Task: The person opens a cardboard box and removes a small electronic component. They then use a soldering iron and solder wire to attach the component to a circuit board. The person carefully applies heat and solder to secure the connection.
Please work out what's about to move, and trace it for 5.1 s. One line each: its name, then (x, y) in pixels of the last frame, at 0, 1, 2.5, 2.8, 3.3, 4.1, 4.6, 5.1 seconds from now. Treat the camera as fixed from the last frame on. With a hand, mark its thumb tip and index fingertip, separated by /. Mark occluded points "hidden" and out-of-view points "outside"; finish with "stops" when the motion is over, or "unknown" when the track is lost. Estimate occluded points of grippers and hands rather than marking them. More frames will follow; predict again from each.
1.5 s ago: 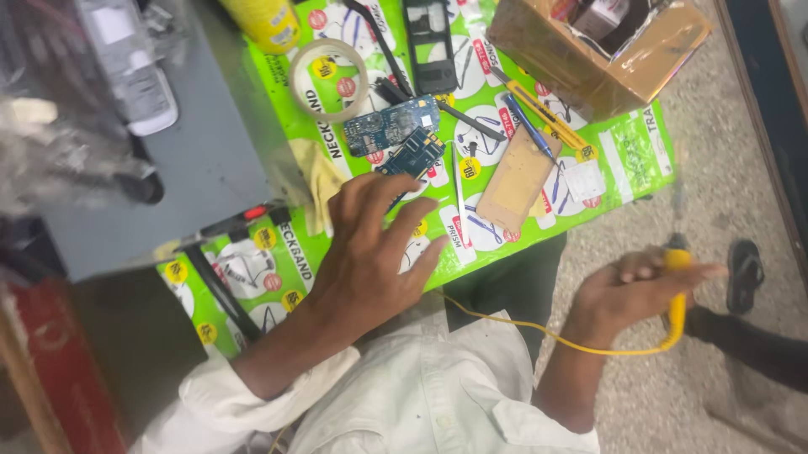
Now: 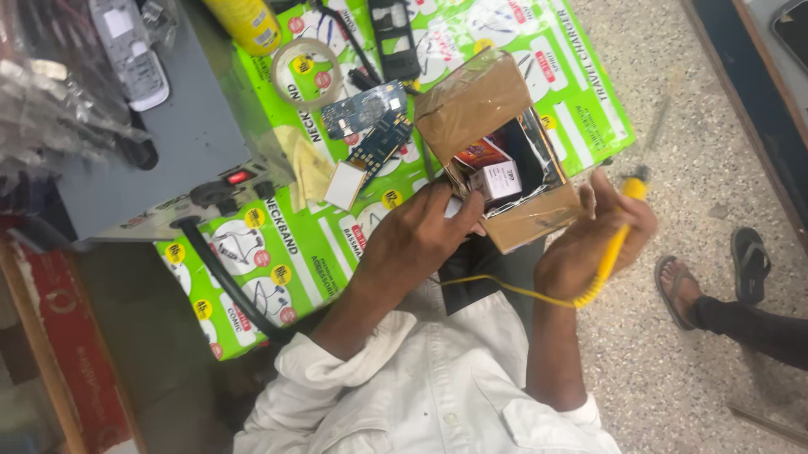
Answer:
taped brown cardboard box: (497, 151) (400, 219) (376, 223) (374, 225) (355, 238) (362, 225) (366, 227) (392, 237)
yellow soldering iron: (631, 195) (516, 145) (579, 149) (576, 159) (550, 177) (540, 194) (536, 192) (570, 214)
left hand: (476, 222)/(482, 186) (345, 248)/(313, 193) (331, 328)/(313, 215) (330, 327)/(309, 214) (353, 359)/(263, 212) (257, 266)/(269, 184) (370, 286)/(380, 238) (347, 322)/(357, 321)
right hand: (624, 225)/(634, 206) (476, 198)/(534, 136) (513, 235)/(553, 107) (510, 243)/(570, 117) (521, 215)/(554, 161) (464, 251)/(536, 237) (461, 251)/(531, 234) (495, 274)/(571, 222)

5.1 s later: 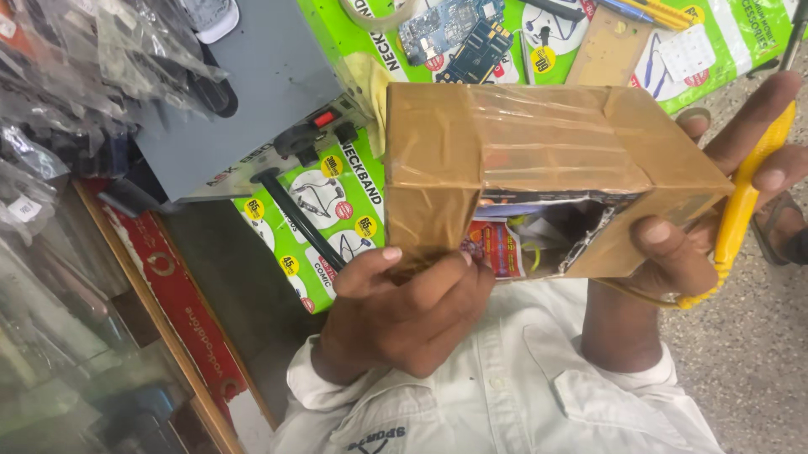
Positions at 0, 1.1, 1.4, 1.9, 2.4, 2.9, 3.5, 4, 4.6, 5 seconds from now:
taped brown cardboard box: (545, 180) (543, 134) (566, 117) outside outside stops
yellow soldering iron: (773, 136) (773, 124) (798, 111) outside outside (575, 217) (637, 167) (604, 147) (616, 166) (611, 204)
red spool of solder wire: hidden hidden hidden (594, 16) (507, 154) (494, 219) (448, 187) (447, 168) (447, 146) (446, 133)
left hand: (464, 282)/(476, 281) (512, 161)/(512, 184) (526, 132)/(529, 152) (571, 28)/outside (497, 151)/(499, 138) (494, 213)/(497, 196) (466, 160)/(464, 166) (474, 114)/(468, 115) (461, 112)/(459, 105) (466, 105)/(462, 98)
right hand: (644, 220)/(764, 148) (612, 179)/(723, 177) (639, 166)/(749, 159) outside outside (505, 225)/(549, 232) (549, 186)/(589, 189) (621, 149)/(626, 149) (629, 169)/(643, 168) (625, 199)/(645, 205)

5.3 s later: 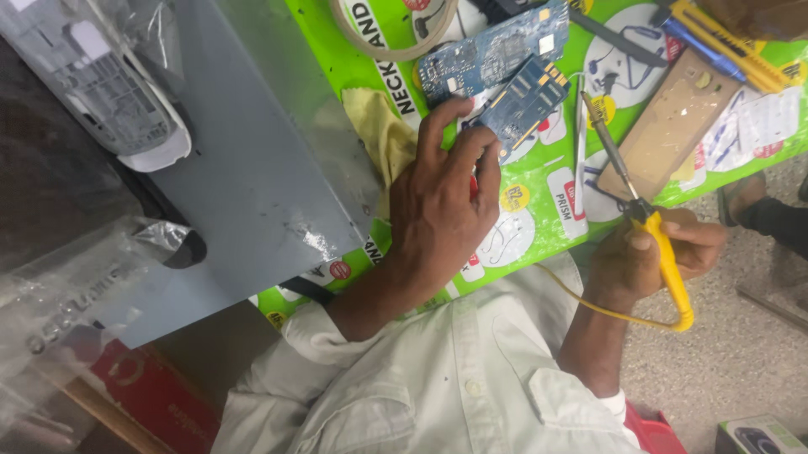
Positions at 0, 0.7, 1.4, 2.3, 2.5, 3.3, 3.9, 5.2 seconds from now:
yellow soldering iron: (649, 227) (682, 220) (686, 213) (694, 205) (689, 208) (689, 206) (678, 204) (676, 205)
red spool of solder wire: (473, 185) (479, 172) (486, 167) (488, 161) stops
blue circuit board with gold pads and white screen: (520, 106) (526, 132) stops
left hand: (497, 150)/(488, 136) (518, 154)/(518, 142) (519, 148)/(513, 147) (515, 145)/(509, 142) (516, 142)/(510, 141) (516, 144)/(510, 143) (516, 142)/(510, 141) (513, 140)/(503, 140)
right hand: (649, 235)/(675, 229) (697, 218)/(709, 210) (671, 210)/(691, 205) (682, 215)/(714, 188) (671, 222)/(709, 200) (674, 220)/(701, 201) (662, 216)/(689, 201) (660, 215)/(689, 197)

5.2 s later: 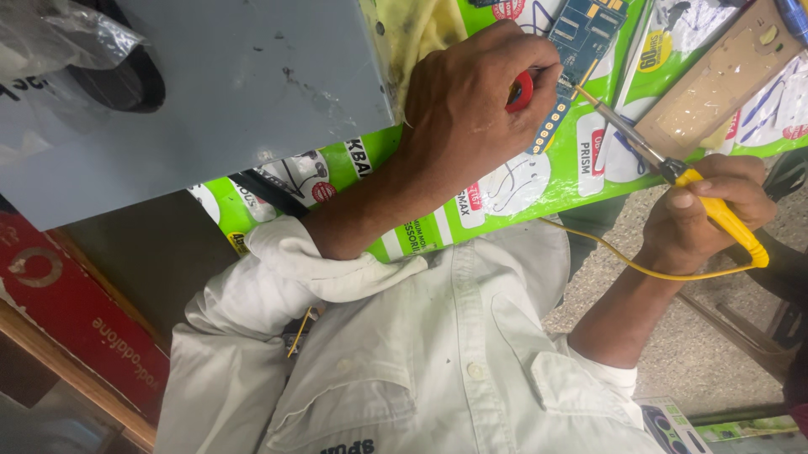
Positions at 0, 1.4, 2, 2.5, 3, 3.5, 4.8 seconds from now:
yellow soldering iron: (693, 184) (691, 183) (692, 181) (688, 181) (669, 182) (670, 176) (675, 178)
right hand: (677, 191)/(706, 178) (673, 193)/(701, 180) (674, 192)/(701, 180) (669, 190)/(691, 178) (648, 185)/(673, 173) (647, 177)/(671, 169) (653, 178)/(681, 168)

